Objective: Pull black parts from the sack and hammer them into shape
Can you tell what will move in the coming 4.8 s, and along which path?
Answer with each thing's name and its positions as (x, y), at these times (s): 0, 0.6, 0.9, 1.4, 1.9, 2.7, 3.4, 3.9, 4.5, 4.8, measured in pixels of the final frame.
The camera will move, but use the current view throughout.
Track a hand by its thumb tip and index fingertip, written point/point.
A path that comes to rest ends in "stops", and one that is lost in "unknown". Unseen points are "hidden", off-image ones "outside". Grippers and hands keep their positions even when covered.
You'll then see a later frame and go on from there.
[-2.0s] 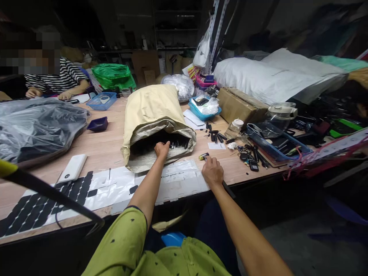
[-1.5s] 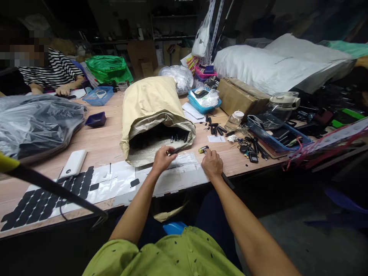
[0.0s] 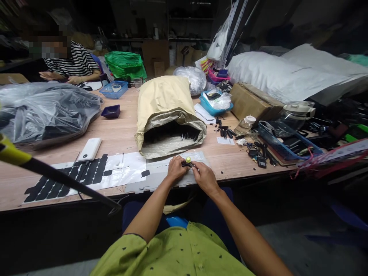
small yellow-faced hammer: (190, 163) (216, 151) (215, 152) (215, 151) (214, 151) (214, 151) (201, 157) (191, 163) (219, 151) (219, 151)
slim black part: (186, 164) (189, 166) (191, 175) hidden hidden hidden hidden hidden hidden hidden
slim black part: hidden hidden hidden hidden hidden (188, 161) (188, 165) (187, 165) (190, 165) (200, 196)
left hand: (188, 167)/(188, 165) (188, 167)/(189, 165) (190, 178)/(190, 176) (177, 199)/(180, 197) (192, 149)/(194, 150) (185, 163)/(187, 160) (184, 167)/(187, 165) (185, 168)/(188, 165) (188, 167)/(188, 165) (193, 196)/(195, 191)
right hand: (195, 167)/(189, 162) (219, 156)/(216, 152) (217, 155)/(216, 152) (216, 155)/(216, 152) (215, 156)/(215, 153) (215, 156)/(215, 152) (205, 163)/(200, 157) (195, 168)/(189, 163) (221, 155)/(220, 151) (220, 155)/(220, 151)

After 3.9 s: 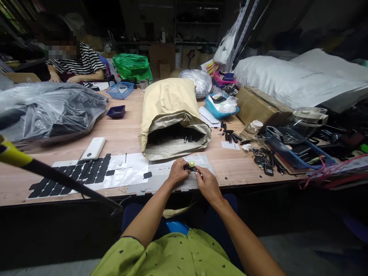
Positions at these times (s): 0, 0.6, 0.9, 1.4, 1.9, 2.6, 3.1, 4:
small yellow-faced hammer: (194, 166) (223, 155) (223, 155) (222, 155) (222, 155) (222, 155) (197, 168) (220, 154)
slim black part: (189, 168) (193, 169) (203, 201) hidden hidden hidden hidden hidden
left hand: (187, 171)/(190, 169) (191, 170)/(191, 168) (195, 200)/(197, 196) (188, 206)/(192, 200) (185, 140)/(184, 140) (187, 172)/(189, 169) stops
right hand: (198, 172)/(192, 167) (225, 160)/(224, 155) (224, 159)/(224, 156) (224, 160)/(223, 156) (223, 161)/(222, 157) (224, 160)/(222, 156) (201, 173)/(196, 169) (222, 159)/(220, 156)

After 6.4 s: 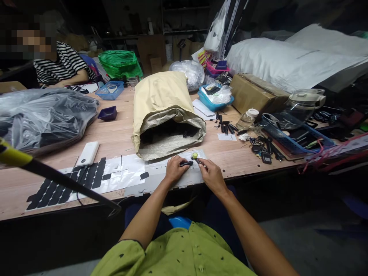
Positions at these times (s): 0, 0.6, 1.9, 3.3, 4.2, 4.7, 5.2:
small yellow-faced hammer: (197, 159) (192, 159) (215, 147) (204, 155) (202, 155) (213, 146) (212, 146)
left hand: (187, 166)/(187, 163) (184, 164)/(186, 162) (197, 199)/(199, 196) (188, 167)/(188, 163) (186, 166)/(188, 164) (188, 173)/(189, 170) unknown
right hand: (200, 164)/(195, 160) (198, 164)/(192, 158) (216, 152)/(215, 148) (208, 160)/(203, 155) (206, 161)/(201, 154) (214, 152)/(213, 147) (214, 152)/(213, 147)

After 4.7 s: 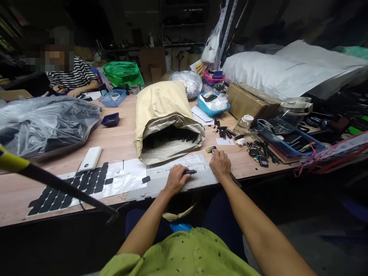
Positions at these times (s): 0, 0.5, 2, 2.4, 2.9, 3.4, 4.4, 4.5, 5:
small yellow-faced hammer: (212, 150) (212, 151) (210, 151) (209, 151) (197, 164) (203, 158) (214, 152) stops
right hand: (214, 156)/(213, 151) (214, 156)/(213, 152) (212, 156)/(211, 152) (212, 157)/(208, 152) (199, 169)/(194, 164) (207, 164)/(203, 159) (216, 157)/(216, 153) stops

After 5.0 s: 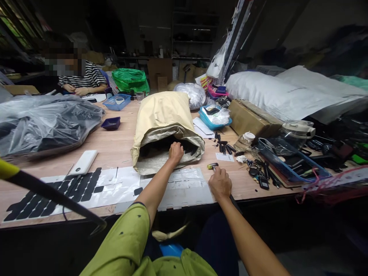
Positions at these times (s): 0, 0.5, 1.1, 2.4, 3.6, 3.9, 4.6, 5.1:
small yellow-faced hammer: (213, 167) (213, 167) (215, 167) (214, 169) (214, 167) (213, 167) (214, 166) (198, 177)
slim black part: hidden (180, 160) (184, 181) (185, 181) hidden hidden hidden hidden
slim black part: hidden hidden hidden hidden hidden (171, 151) (184, 179) (184, 180)
left hand: (181, 147)/(182, 147) (181, 161)/(181, 160) (183, 183)/(185, 180) (183, 185)/(185, 182) (177, 157)/(177, 155) (172, 152)/(170, 152) (183, 181)/(183, 177) (185, 182)/(184, 181)
right hand: (215, 174)/(215, 169) (214, 174)/(214, 169) (216, 173)/(214, 167) (217, 175)/(213, 170) (216, 173)/(216, 168) (215, 173)/(215, 168) (216, 172)/(216, 168) (202, 183)/(197, 176)

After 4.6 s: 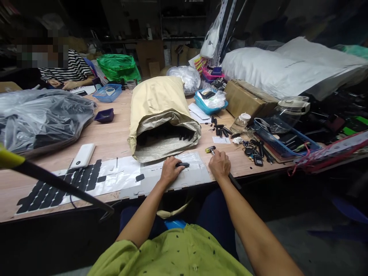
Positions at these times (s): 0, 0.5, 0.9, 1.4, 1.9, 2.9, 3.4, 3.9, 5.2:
small yellow-faced hammer: (211, 150) (196, 161) (193, 164) (195, 162) (210, 151) (209, 153) (209, 153) (209, 152) (200, 160)
left hand: (182, 166)/(182, 163) (184, 167)/(183, 167) (185, 168)/(184, 167) (186, 168)/(184, 167) (185, 169)/(183, 168) (191, 140)/(191, 141) (188, 139)/(188, 139) (185, 141)/(184, 140) (183, 169)/(184, 166)
right hand: (214, 156)/(213, 152) (200, 166)/(195, 161) (197, 170)/(192, 164) (199, 167)/(194, 161) (213, 157)/(210, 152) (212, 158)/(210, 153) (212, 158)/(210, 153) (212, 158)/(211, 153) (204, 164)/(199, 159)

